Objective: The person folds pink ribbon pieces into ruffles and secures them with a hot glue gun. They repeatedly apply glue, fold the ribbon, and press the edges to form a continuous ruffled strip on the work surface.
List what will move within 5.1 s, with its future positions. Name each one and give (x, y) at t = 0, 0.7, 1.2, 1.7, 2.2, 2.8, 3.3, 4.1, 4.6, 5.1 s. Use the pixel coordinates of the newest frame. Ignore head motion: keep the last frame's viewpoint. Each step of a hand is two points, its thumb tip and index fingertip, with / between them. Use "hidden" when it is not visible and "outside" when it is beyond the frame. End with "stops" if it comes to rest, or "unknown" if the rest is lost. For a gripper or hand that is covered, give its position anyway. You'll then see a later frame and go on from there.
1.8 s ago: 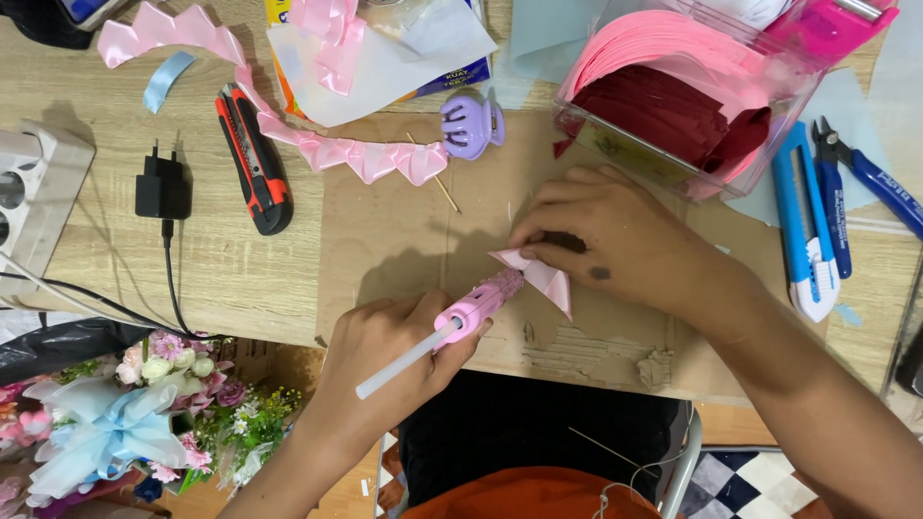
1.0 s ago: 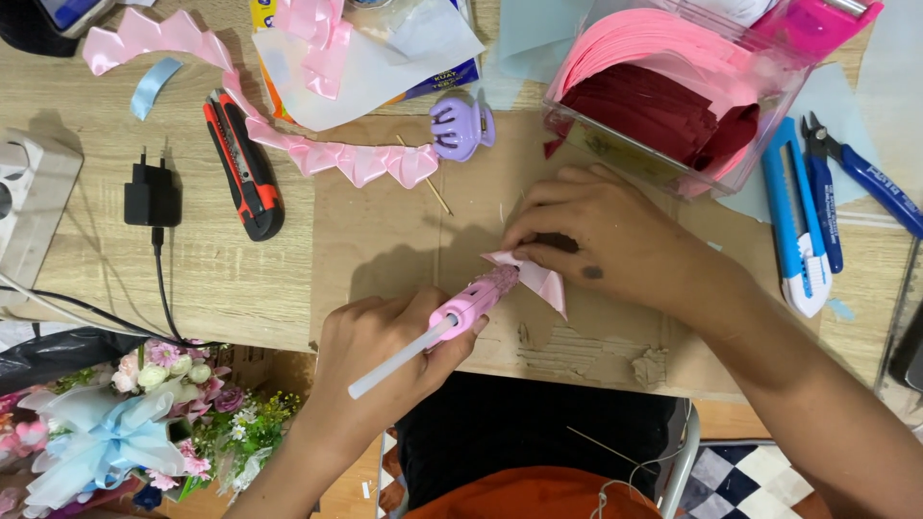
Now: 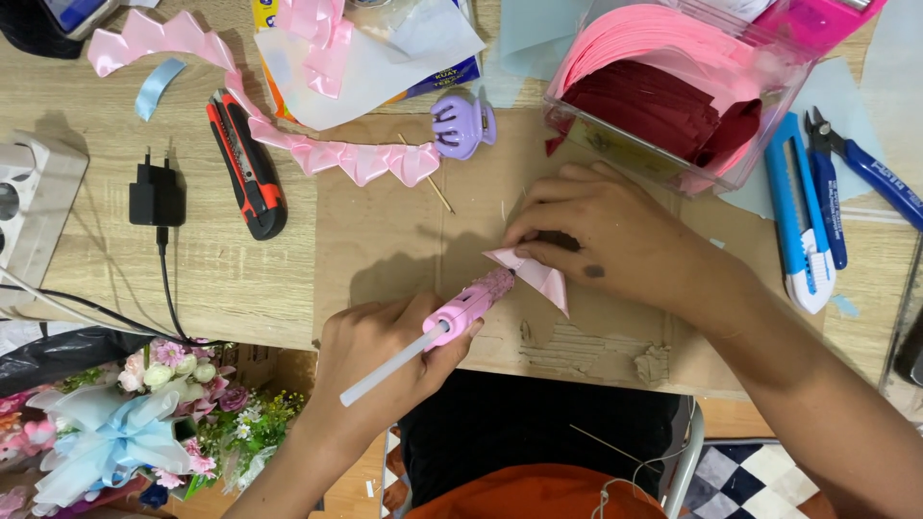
pink hot glue gun: (464, 308) (370, 267) (338, 289) stops
folded pink ribbon petal: (538, 277) (522, 254) (441, 343) (436, 359) (429, 346) (410, 343) (399, 348) (396, 328) (424, 318) (450, 313)
left hand: (462, 320)/(417, 336) (351, 314)/(325, 242) (413, 379)/(447, 333) (411, 369)/(452, 367) (409, 349)/(440, 352) (395, 342)/(445, 327) (391, 344)/(439, 330) (438, 317)/(454, 314) (457, 317)/(470, 319) (484, 330)/(487, 353)
right hand: (514, 252)/(508, 250) (531, 230)/(519, 215) (503, 327)/(513, 301) (492, 333)/(502, 318) (487, 334)/(483, 316) (472, 325)/(457, 324) (453, 331)/(435, 332) (457, 338)/(441, 336) (483, 321)/(485, 314) (515, 312)/(515, 310)

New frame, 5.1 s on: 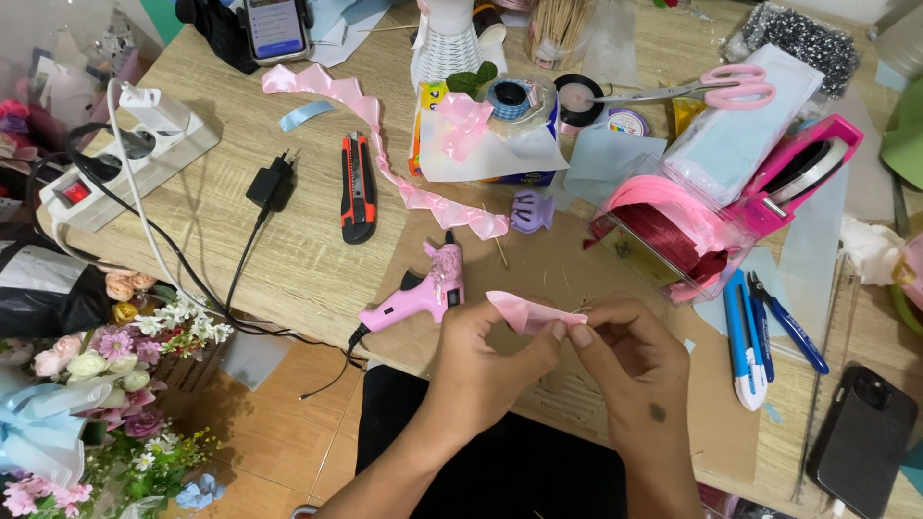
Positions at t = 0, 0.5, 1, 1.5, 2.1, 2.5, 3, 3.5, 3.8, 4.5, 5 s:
pink hot glue gun: (430, 287) (430, 287) (430, 287) (430, 287) (430, 287) (436, 283) (524, 322) (524, 320) (525, 320) (527, 323) (501, 323)
folded pink ribbon petal: (532, 314) (569, 314) (551, 345) (549, 330) (551, 277) (570, 251) (564, 255) (566, 254) (565, 255) (571, 254) (581, 253)
left hand: (563, 326)/(562, 343) (563, 328)/(566, 321) (551, 362)/(548, 374) (531, 321)/(545, 285) (493, 332)/(484, 224) (416, 309)/(412, 269) (524, 330)/(510, 323) (526, 322)/(503, 329) (526, 323)/(501, 330) (523, 327)/(503, 331) (498, 331)/(475, 331)
right hand: (576, 327)/(577, 325) (601, 324)/(604, 322) (601, 353)/(589, 321) (585, 343)/(590, 321) (572, 289)/(565, 280) (584, 273)/(575, 239) (583, 279)/(576, 243) (585, 277)/(580, 251) (586, 278)/(580, 251) (591, 275)/(588, 246) (603, 273)/(600, 244)

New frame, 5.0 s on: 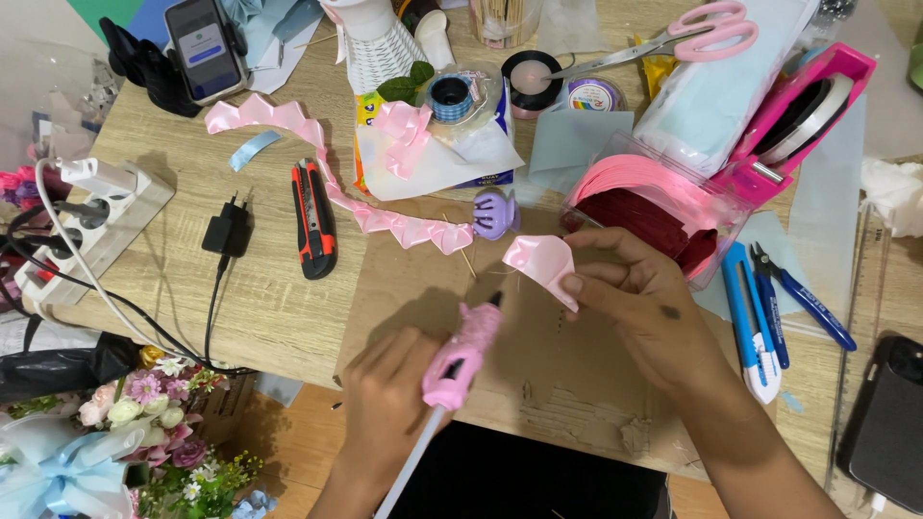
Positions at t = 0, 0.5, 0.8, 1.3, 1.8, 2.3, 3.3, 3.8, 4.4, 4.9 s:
pink hot glue gun: (461, 355) (427, 311) (422, 301) stops
folded pink ribbon petal: (542, 264) (525, 285) (479, 338) (460, 337) (462, 342) (484, 354) (499, 391) (498, 396) (503, 417) (500, 419)
left hand: (459, 364)/(439, 363) (420, 366)/(402, 299) (480, 356)/(467, 361) (456, 342)/(445, 363) (465, 343)/(441, 372) (481, 347)/(488, 352) (499, 361)/(511, 353) (500, 366)/(516, 368) (507, 383)/(522, 376) (500, 377)/(519, 384)
right hand: (567, 284)/(564, 249) (553, 302)/(541, 272) (514, 346)/(503, 301) (509, 344)/(508, 324) (503, 345)/(503, 332) (505, 355)/(504, 342) (541, 376)/(494, 358) (563, 378)/(502, 354) (562, 378)/(511, 372) (553, 388)/(511, 380)

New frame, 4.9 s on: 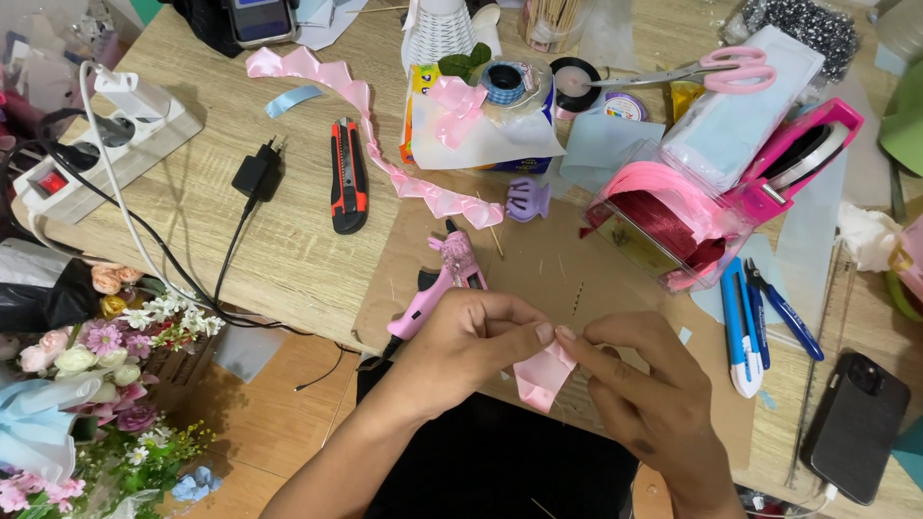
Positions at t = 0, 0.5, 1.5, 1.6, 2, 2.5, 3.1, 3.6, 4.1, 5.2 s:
folded pink ribbon petal: (544, 372) (537, 383) (593, 428) (619, 457) outside outside outside (570, 496) (607, 512) outside
left hand: (551, 331)/(562, 343) (549, 337)/(561, 350) (617, 397)/(700, 369) (648, 434)/(742, 406) outside outside outside (473, 355)/(495, 349) (470, 213)/(478, 203) unknown
right hand: (595, 349)/(562, 334) (587, 354)/(555, 345) (616, 430)/(622, 433) (626, 452)/(631, 465) outside outside outside outside outside outside

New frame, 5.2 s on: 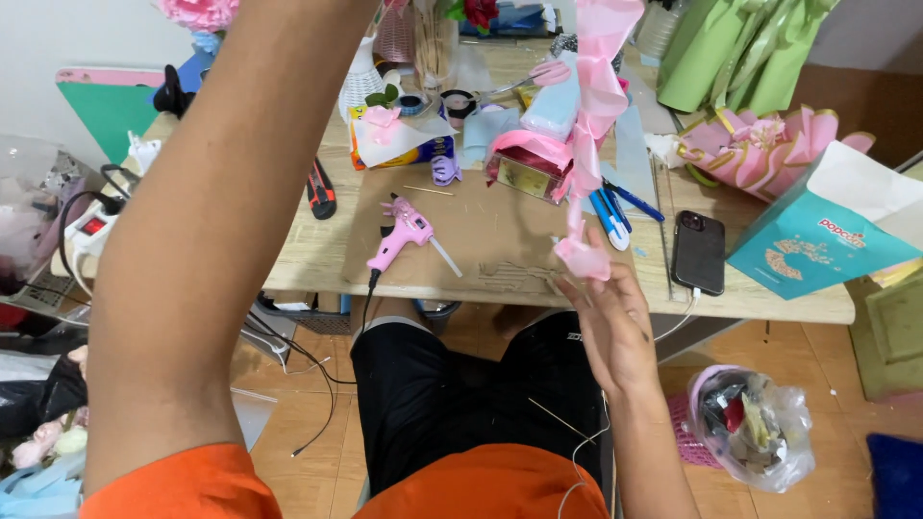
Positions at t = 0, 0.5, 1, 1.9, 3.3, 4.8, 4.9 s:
pink hot glue gun: (402, 231) (402, 231) (402, 231) (402, 231) (365, 224) (484, 233) (512, 231)
folded pink ribbon petal: (583, 259) (647, 265) (560, 259) (563, 224) (521, 217) (549, 229) (550, 231)
long pink ruffled ribbon strip: hidden (596, 140) (515, 140) (426, 165) (420, 171) (439, 181) (439, 181)
right hand: (591, 280)/(590, 276) (637, 284)/(644, 255) (563, 264)/(567, 257) (561, 229)/(566, 224) (541, 236)/(532, 215) (592, 241)/(564, 227) (589, 244)/(562, 229)

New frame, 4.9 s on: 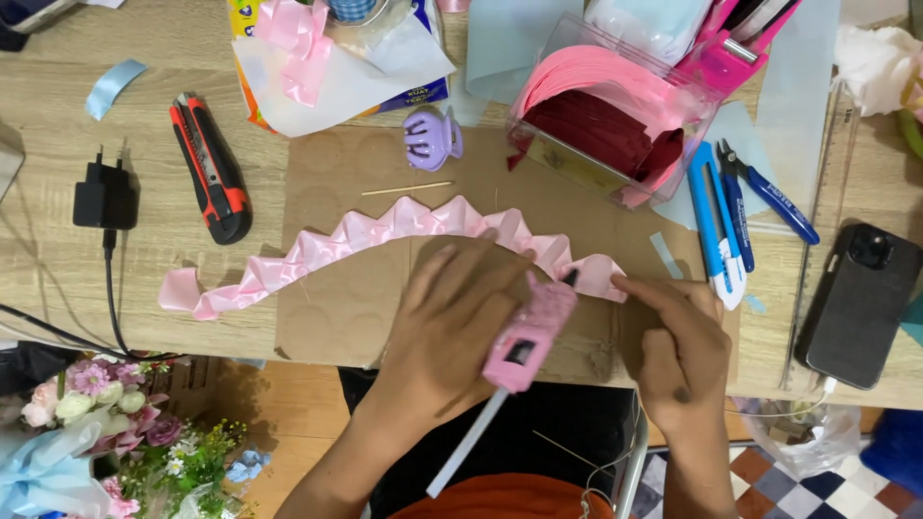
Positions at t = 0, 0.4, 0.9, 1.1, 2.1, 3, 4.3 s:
pink hot glue gun: (531, 332) (561, 349) (321, 360) (258, 391) (210, 393) (359, 311) (394, 293)
folded pink ribbon petal: (598, 277) (646, 261) (442, 340) (398, 348) (354, 345) (362, 254) (362, 254)
long pink ruffled ribbon strip: (404, 221) (412, 230) (377, 245) (377, 245) (377, 245) (587, 220) (591, 234)
left hand: (535, 364)/(517, 306) (542, 381)/(556, 318) (403, 349)/(383, 350) (351, 367)/(330, 363) (314, 355)/(290, 356) (393, 314)/(377, 296) (367, 331)/(372, 266)
right hand: (663, 333)/(620, 284) (702, 324)/(679, 270) (504, 373)/(453, 343) (527, 330)/(486, 292) unknown

